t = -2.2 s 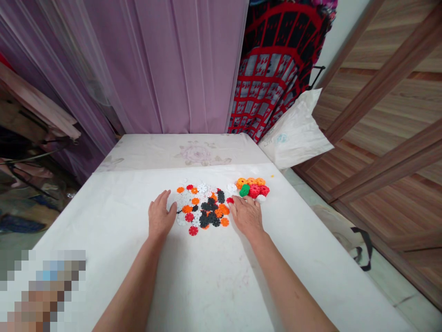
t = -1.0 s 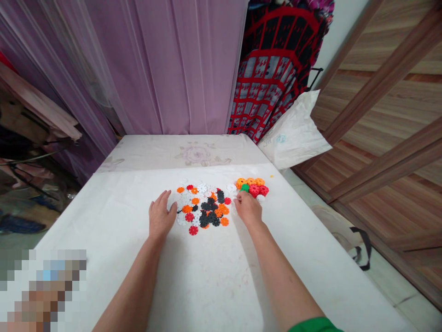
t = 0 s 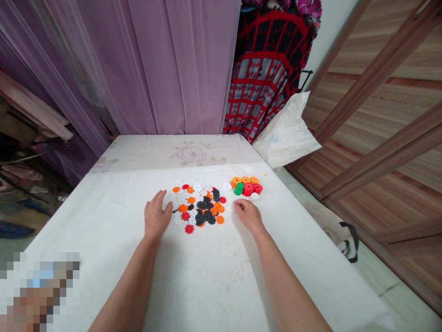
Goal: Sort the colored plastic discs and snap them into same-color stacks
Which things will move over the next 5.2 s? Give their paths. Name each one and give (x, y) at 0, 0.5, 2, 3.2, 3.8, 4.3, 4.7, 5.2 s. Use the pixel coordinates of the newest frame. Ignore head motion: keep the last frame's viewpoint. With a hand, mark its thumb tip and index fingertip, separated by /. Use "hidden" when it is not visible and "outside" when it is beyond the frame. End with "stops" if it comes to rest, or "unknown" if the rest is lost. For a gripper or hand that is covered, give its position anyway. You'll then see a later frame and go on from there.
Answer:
left hand: (169, 201)/(167, 190) (168, 201)/(166, 191) (169, 202)/(167, 191) (169, 201)/(167, 191) (169, 202)/(168, 191) (169, 203)/(174, 197) (160, 203)/(165, 194) (163, 201)/(165, 194)
right hand: (234, 205)/(232, 205) (234, 212)/(233, 207) (228, 210)/(228, 205) (212, 219)/(212, 208) (213, 216)/(214, 206) (223, 210)/(217, 208) (197, 215)/(195, 212) (194, 212)/(191, 212)

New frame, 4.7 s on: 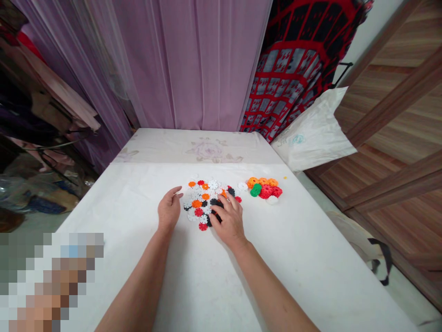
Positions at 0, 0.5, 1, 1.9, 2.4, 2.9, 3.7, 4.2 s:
white plastic disc: (207, 209) (206, 209) (254, 202) (244, 206) stops
white plastic disc: hidden hidden hidden hidden hidden (204, 217) (204, 216) (204, 206)
left hand: (176, 196)/(181, 188) (179, 195)/(180, 188) (181, 195)/(183, 188) (181, 195)/(183, 189) (182, 195)/(184, 189) (186, 196)/(187, 191) (202, 221)/(204, 215) (201, 206)/(200, 209)
right hand: (212, 212)/(210, 209) (209, 208)/(206, 208) (255, 203)/(254, 201) (246, 206)/(247, 202) (241, 209)/(243, 203) (241, 207)/(243, 202) (246, 206)/(243, 204) (251, 205)/(247, 201)

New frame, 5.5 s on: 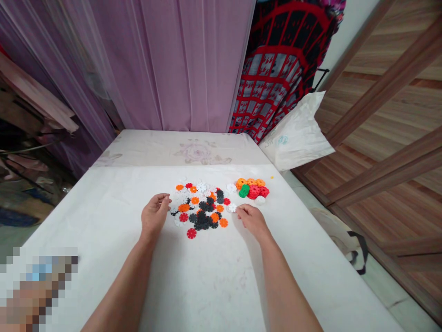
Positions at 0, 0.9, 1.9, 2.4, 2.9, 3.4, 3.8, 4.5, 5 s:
white plastic disc: hidden hidden hidden hidden hidden (174, 207) (175, 208) (193, 205) (208, 212)
left hand: (168, 196)/(168, 196) (169, 197)/(170, 196) (165, 195)/(165, 195) (165, 196)/(166, 195) (166, 196)/(166, 195) (166, 197)/(166, 195) (175, 212)/(176, 206) (193, 205)/(188, 206) (209, 213)/(203, 215)
right hand: (238, 208)/(237, 216) (235, 213)/(237, 207) (231, 211)/(231, 203) (228, 209)/(228, 202) (229, 209)/(229, 202) (229, 209)/(230, 201) (232, 207)/(231, 203) (234, 206)/(231, 203) (215, 213)/(211, 216)

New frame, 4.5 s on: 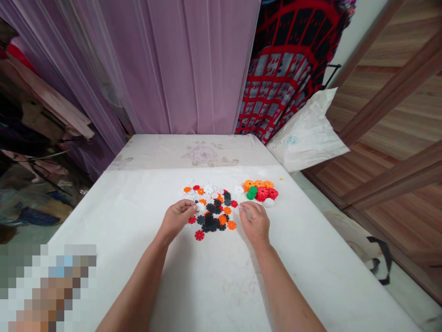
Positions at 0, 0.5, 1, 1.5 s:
white plastic disc: (200, 207) (216, 215) (243, 208) (240, 209)
left hand: (200, 207)/(195, 208) (216, 215)/(210, 217) (179, 197)/(178, 198) (173, 197)/(172, 199)
right hand: (242, 208)/(238, 206) (222, 216)/(219, 218) (248, 209)/(247, 215) (246, 210)/(244, 215)

